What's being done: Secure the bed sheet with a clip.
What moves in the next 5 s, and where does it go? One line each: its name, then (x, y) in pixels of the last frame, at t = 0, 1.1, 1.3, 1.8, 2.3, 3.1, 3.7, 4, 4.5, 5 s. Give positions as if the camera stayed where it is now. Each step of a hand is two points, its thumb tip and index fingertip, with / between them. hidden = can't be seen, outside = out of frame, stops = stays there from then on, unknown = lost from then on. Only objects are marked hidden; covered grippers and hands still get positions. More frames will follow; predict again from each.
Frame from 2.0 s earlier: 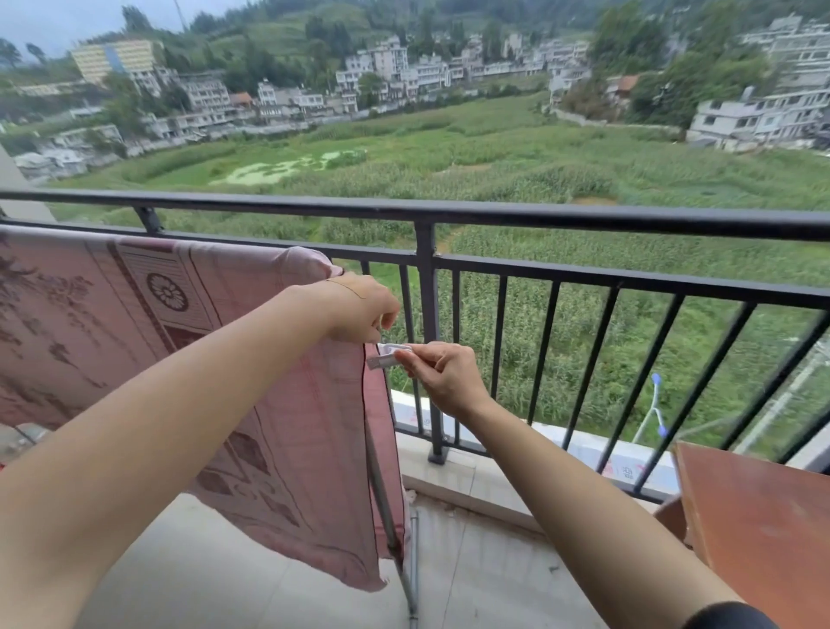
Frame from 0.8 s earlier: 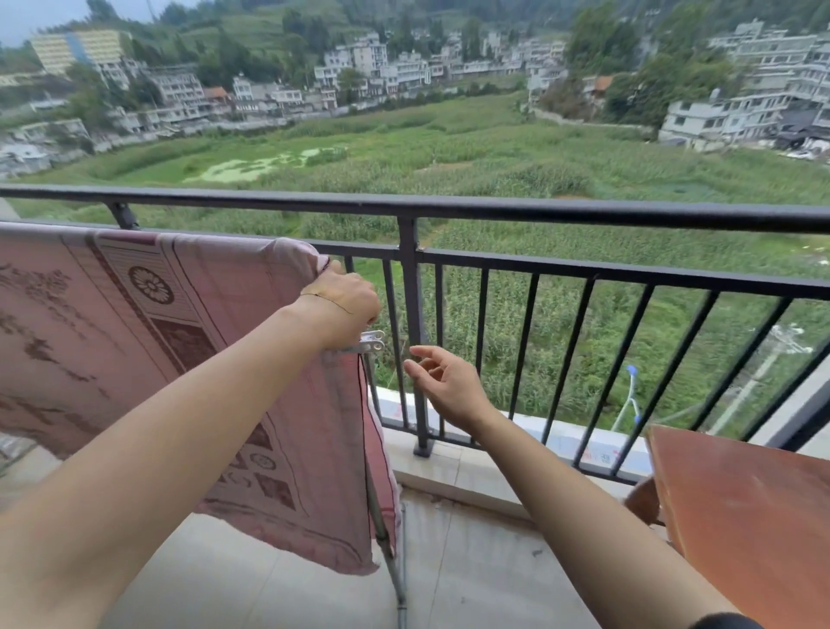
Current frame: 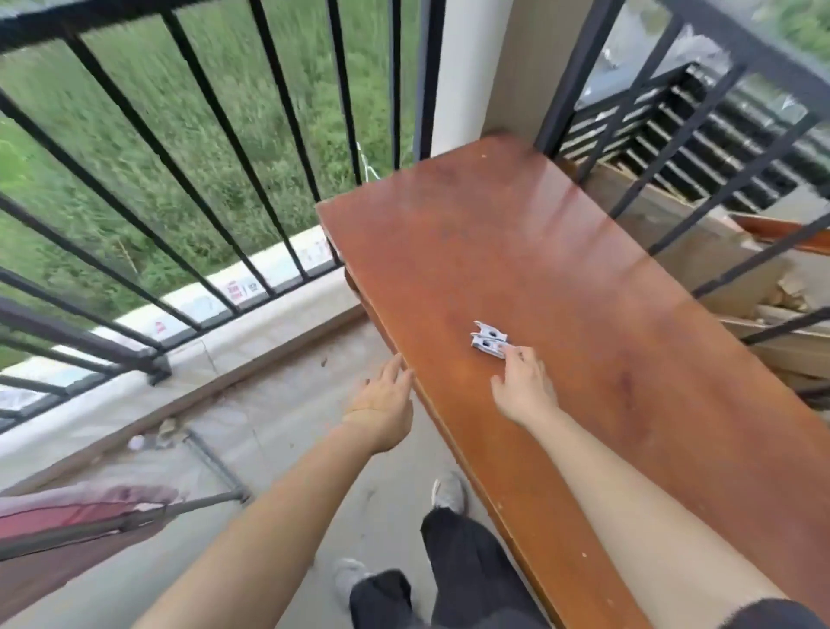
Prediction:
pink floral bed sheet: (65, 538) (65, 538) (65, 538) outside outside outside outside outside (105, 518) (105, 518)
gray clothes clip: hidden (448, 345) (326, 343) (76, 472) (71, 456) (57, 500) outside outside stops
left hand: (404, 395)/(412, 366) (373, 433)/(370, 408) (236, 468)/(231, 445) outside outside outside outside outside (88, 431)/(86, 401) (386, 403)/(384, 355)
right hand: (498, 376)/(505, 350) (439, 354)/(440, 341) (309, 346)/(345, 352) (46, 498)/(92, 485) (38, 473)/(89, 461) (29, 489)/(80, 485) outside/(1, 529) outside/(8, 499) (230, 390)/(242, 343) (472, 415)/(489, 382)

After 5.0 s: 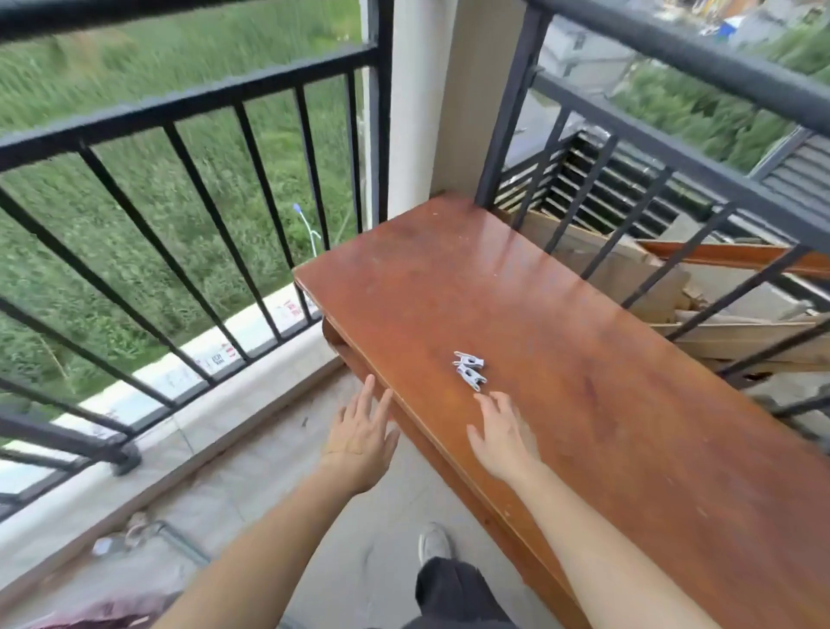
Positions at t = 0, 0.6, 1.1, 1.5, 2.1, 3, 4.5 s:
gray clothes clip: (471, 376) (469, 390) (335, 376) outside hidden hidden hidden
left hand: (398, 427)/(389, 386) (423, 453)/(430, 422) (284, 444)/(259, 437) outside unknown
right hand: (471, 427)/(480, 397) (475, 403)/(471, 397) (353, 382)/(338, 364) outside unknown

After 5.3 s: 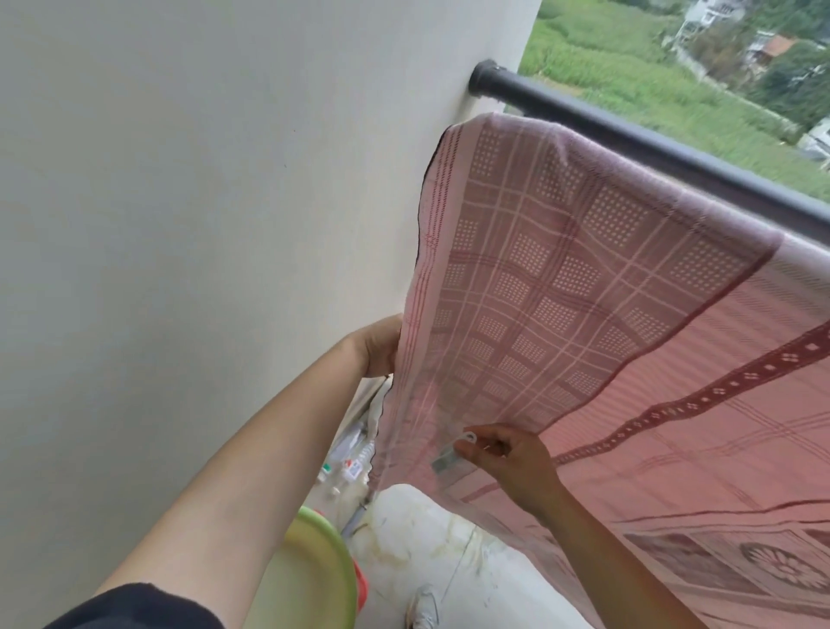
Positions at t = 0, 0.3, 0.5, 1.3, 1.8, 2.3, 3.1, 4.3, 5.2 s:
pink floral bed sheet: (622, 363) (630, 374) (642, 386) (660, 460) (638, 441) (632, 426) (604, 399) (572, 416) (655, 367)
gray clothes clip: (453, 453) (450, 448) (464, 411) (540, 259) (604, 129) (561, 109) (467, 64) (417, 265) (395, 254)
left hand: (447, 343)/(465, 340) (440, 338)/(461, 333) (444, 272)/(468, 280) (462, 118)/(469, 152) (470, 167)/(472, 180) (376, 238)/(405, 261) (426, 333)/(436, 348) (424, 301)/(428, 300) (373, 407)/(360, 377)
right hand: (459, 445)/(462, 437) (456, 439)/(459, 430) (472, 411)/(475, 400) (526, 76)/(481, 92) (543, 126)/(540, 148) (486, 61)/(485, 101) (403, 30)/outside (376, 260)/(378, 239) (531, 418)/(540, 361)

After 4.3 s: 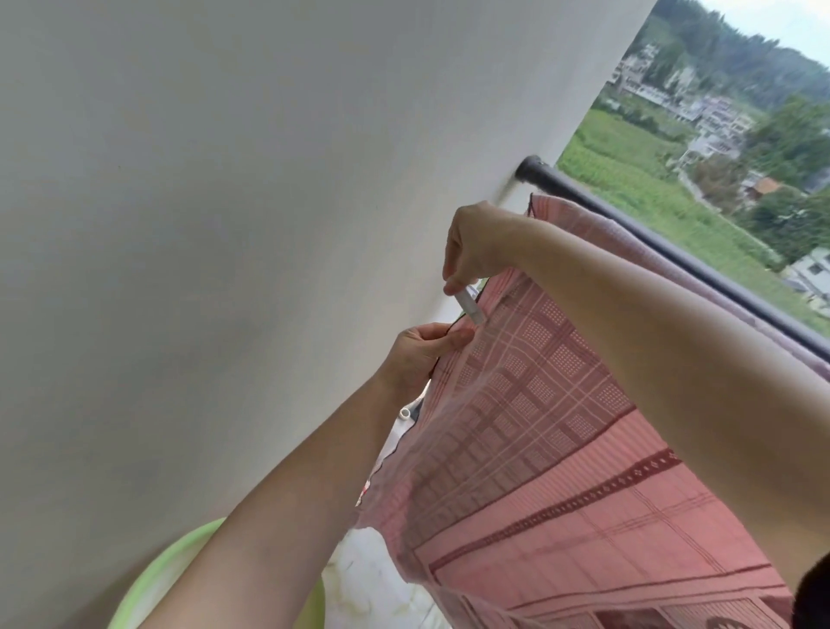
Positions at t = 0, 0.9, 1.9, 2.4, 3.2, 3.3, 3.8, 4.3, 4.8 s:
pink floral bed sheet: (584, 454) (486, 348) stops
left hand: (470, 335)/(470, 335) (408, 419)/(398, 392) unknown
right hand: (444, 293)/(447, 278) (546, 452)/(561, 403) unknown

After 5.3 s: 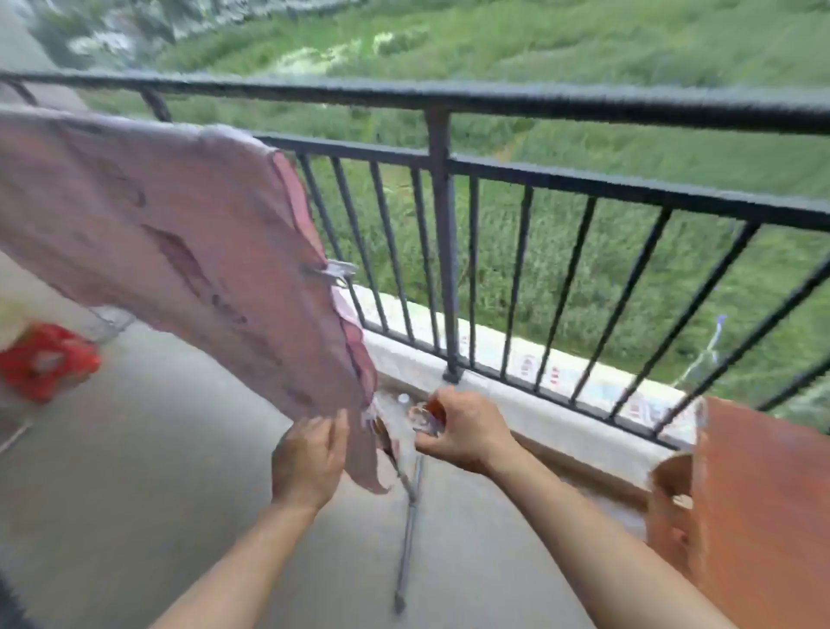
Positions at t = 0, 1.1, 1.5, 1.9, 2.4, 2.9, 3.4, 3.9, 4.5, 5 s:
pink floral bed sheet: (195, 259) (195, 259) (195, 259) (195, 259) (195, 259) (195, 259) outside outside outside outside
gray clothes clip: (423, 418) outside outside outside outside outside outside outside outside outside
left hand: (342, 418)/(337, 454) outside outside outside outside outside outside outside outside outside
right hand: (418, 437)/(440, 421) outside outside outside outside outside outside outside outside outside

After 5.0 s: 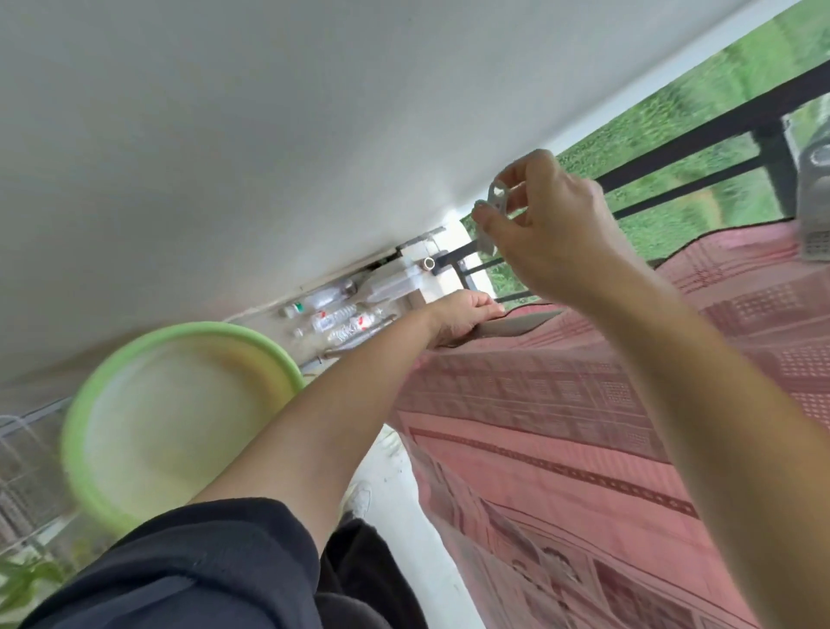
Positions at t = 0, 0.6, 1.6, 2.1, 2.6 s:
pink floral bed sheet: (597, 441) (559, 437) (565, 429) (560, 418) (555, 422)
gray clothes clip: (492, 218) (520, 229) (482, 232) (458, 237) (450, 297)
left hand: (502, 312)/(493, 325) (513, 314)/(494, 322) (420, 360)/(455, 327) (458, 319)/(457, 311) (456, 322)/(452, 316)
right hand: (476, 201)/(498, 185) (514, 228)/(534, 221) (484, 225)/(499, 217) (449, 212)/(462, 220) (443, 278)/(440, 273)

